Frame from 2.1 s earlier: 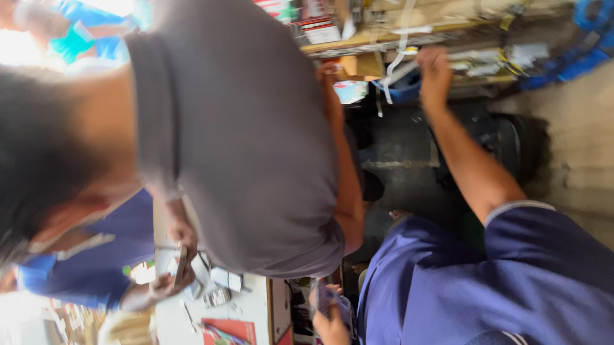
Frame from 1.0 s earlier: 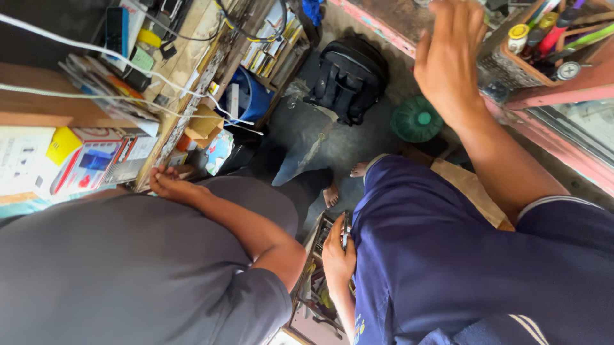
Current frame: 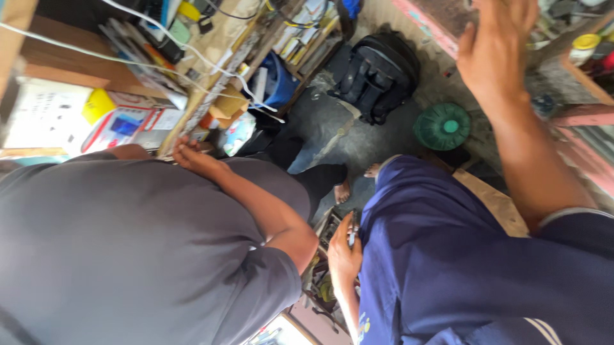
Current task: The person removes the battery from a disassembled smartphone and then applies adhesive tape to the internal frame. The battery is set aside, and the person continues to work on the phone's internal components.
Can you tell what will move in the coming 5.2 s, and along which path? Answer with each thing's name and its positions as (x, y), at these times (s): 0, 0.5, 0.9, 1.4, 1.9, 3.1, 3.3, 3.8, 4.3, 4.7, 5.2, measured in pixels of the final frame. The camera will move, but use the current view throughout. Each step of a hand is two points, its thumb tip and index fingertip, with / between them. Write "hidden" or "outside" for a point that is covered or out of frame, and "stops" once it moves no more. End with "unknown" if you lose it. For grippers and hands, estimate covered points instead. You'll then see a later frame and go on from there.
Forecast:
disassembled smartphone frame: (353, 230) (351, 228) (352, 227) (360, 245) (362, 325) outside outside outside outside outside outside
thin metal razor blade: hidden (460, 25) (422, 91) (393, 149) (328, 228) outside outside outside outside outside outside
left hand: (355, 236)/(350, 209) (354, 232)/(350, 207) (354, 231)/(351, 207) (361, 247)/(355, 225) (358, 322)/(336, 310) outside outside outside outside outside outside
right hand: (472, 26)/outside (458, 48)/(454, 28) (430, 88)/(429, 69) (396, 150)/(386, 141) (338, 230)/(325, 228) outside outside outside outside outside outside

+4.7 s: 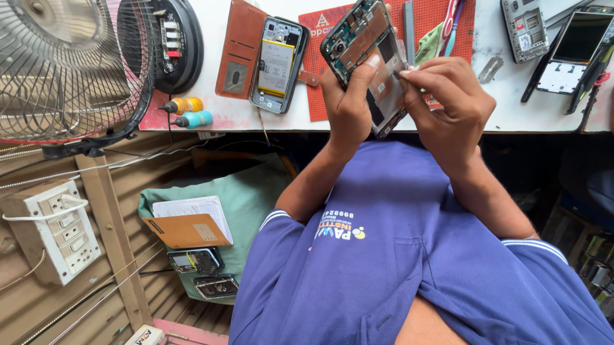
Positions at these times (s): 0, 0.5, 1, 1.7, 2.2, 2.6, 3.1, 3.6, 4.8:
disassembled smartphone frame: (370, 67) (366, 64) (366, 62) (379, 68) (384, 64) (381, 68) (379, 67) (376, 68) (372, 64)
thin metal razor blade: (401, 70) (402, 76) (412, 77) (384, 76) (384, 71) (381, 73) (383, 84) (385, 94) (383, 114)
left hand: (369, 62)/(378, 54) (364, 59)/(371, 55) (367, 58)/(367, 47) (326, 62)/(398, 39) (338, 66)/(407, 36) (338, 68)/(405, 37) (331, 63)/(400, 40) (325, 67)/(394, 40) (323, 47)/(392, 34)
right hand: (406, 87)/(408, 78) (405, 88)/(409, 83) (417, 81)/(425, 82) (395, 83)/(401, 78) (391, 77)/(397, 70) (391, 79)/(394, 73) (390, 88)/(392, 83) (391, 98)/(394, 95) (390, 116)/(391, 113)

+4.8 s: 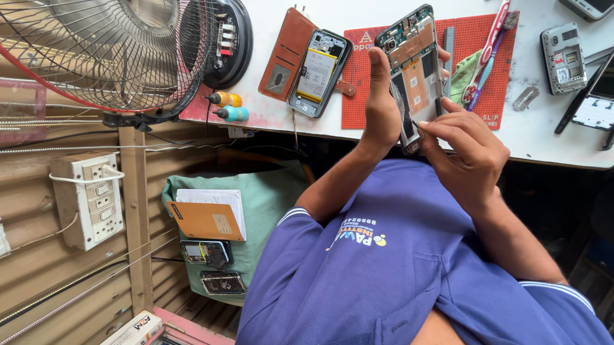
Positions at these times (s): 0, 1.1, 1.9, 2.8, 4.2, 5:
disassembled smartphone frame: (412, 77) (418, 103) (399, 106) (392, 88) (395, 80) (393, 77)
thin metal razor blade: (416, 125) (443, 121) (433, 107) (459, 94) (421, 90) (422, 95)
left hand: (367, 56)/(434, 52) (391, 50)/(448, 71) (359, 61)/(418, 70) (404, 90)/(400, 56) (407, 91)/(413, 51) (405, 86)/(410, 49)
right hand: (423, 129)/(425, 125) (440, 148)/(430, 139) (439, 117)/(443, 103) (467, 100)/(469, 89) (429, 98)/(432, 86) (429, 103)/(432, 98)

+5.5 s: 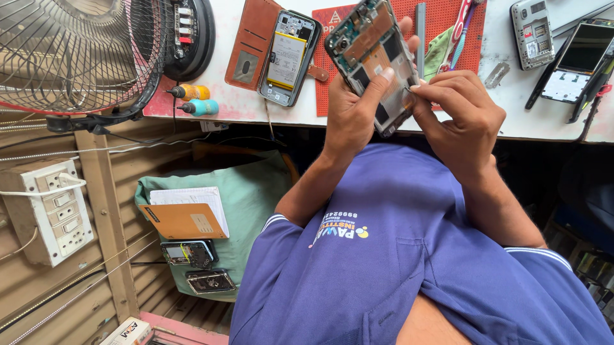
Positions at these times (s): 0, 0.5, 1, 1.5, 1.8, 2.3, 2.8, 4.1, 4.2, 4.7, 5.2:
disassembled smartphone frame: (376, 65) (367, 64) (372, 63) (390, 84) (390, 86) (395, 81) (396, 84) (406, 70) (409, 68) (403, 72) (405, 74)
thin metal razor blade: (410, 88) (431, 80) hidden hidden hidden hidden hidden hidden hidden hidden hidden
left hand: (389, 72)/(393, 33) (380, 70)/(375, 23) (385, 69)/(387, 37) (393, 94)/(399, 79) (395, 99)/(402, 83) (403, 93)/(410, 77) (400, 103)/(407, 82) (408, 74)/(405, 56) (405, 74)/(405, 53) (403, 79)/(399, 52) (415, 72)/(425, 31)
right hand: (414, 96)/(417, 90) (438, 88)/(447, 80) (418, 106)/(412, 91) (404, 92)/(412, 73) (405, 88)/(411, 72) (409, 83)/(410, 74) (409, 88)/(411, 79) (425, 79)/(436, 74) (422, 84)/(432, 73) (411, 95)/(415, 78) (420, 79)/(425, 68)

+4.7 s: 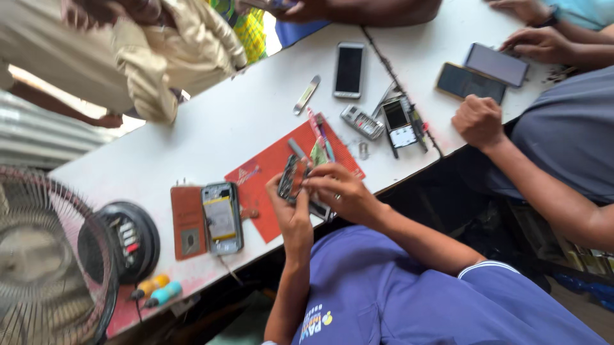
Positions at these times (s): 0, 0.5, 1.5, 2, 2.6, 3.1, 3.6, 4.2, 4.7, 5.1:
disassembled smartphone frame: (299, 182) (298, 184) (292, 188) (284, 196) (300, 218) (305, 221) (286, 215) (303, 242) (295, 222) (303, 206)
thin metal razor blade: (364, 150) (364, 150) (364, 150) (364, 150) (364, 150) (364, 150) (364, 150) (363, 151) (354, 162) (306, 197)
left hand: (302, 186)/(288, 172) (303, 179)/(292, 155) (285, 176)/(283, 158) (270, 182)/(272, 162) (260, 188)/(292, 172) (270, 186)/(303, 176) (248, 197)/(269, 174) (296, 229)/(297, 207) (297, 216)/(287, 204) (304, 203)/(298, 194)
right hand: (314, 193)/(307, 182) (311, 181)/(308, 173) (301, 179)/(299, 181) (299, 192)/(295, 173) (306, 200)/(305, 196) (311, 201)/(311, 197) (305, 204)/(304, 197) (369, 157)/(365, 144) (352, 164)/(351, 150) (313, 194)/(313, 188)

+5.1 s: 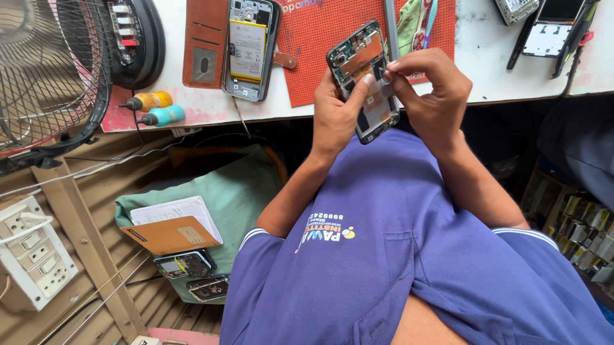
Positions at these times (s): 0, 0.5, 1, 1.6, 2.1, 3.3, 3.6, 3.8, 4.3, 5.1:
disassembled smartphone frame: (365, 82) (375, 79) (374, 76) (376, 75) (376, 74) (361, 71) (376, 61) (378, 60) (372, 74) (372, 82)
left hand: (368, 78)/(365, 63) (379, 76)/(377, 60) (381, 74)/(378, 57) (382, 72)/(379, 56) (382, 71)/(380, 55) (366, 60)/(321, 20) (392, 76)/(346, 25) (393, 81)/(388, 55) (377, 70)/(379, 64) (384, 65)/(371, 62)
right hand: (390, 72)/(398, 64) (391, 65)/(397, 59) (391, 64)/(397, 57) (396, 67)/(398, 59) (396, 70)/(400, 64) (413, 86)/(401, 88) (399, 84)/(397, 89) (404, 84)/(400, 87) (401, 94)/(395, 95) (392, 101)/(390, 103)

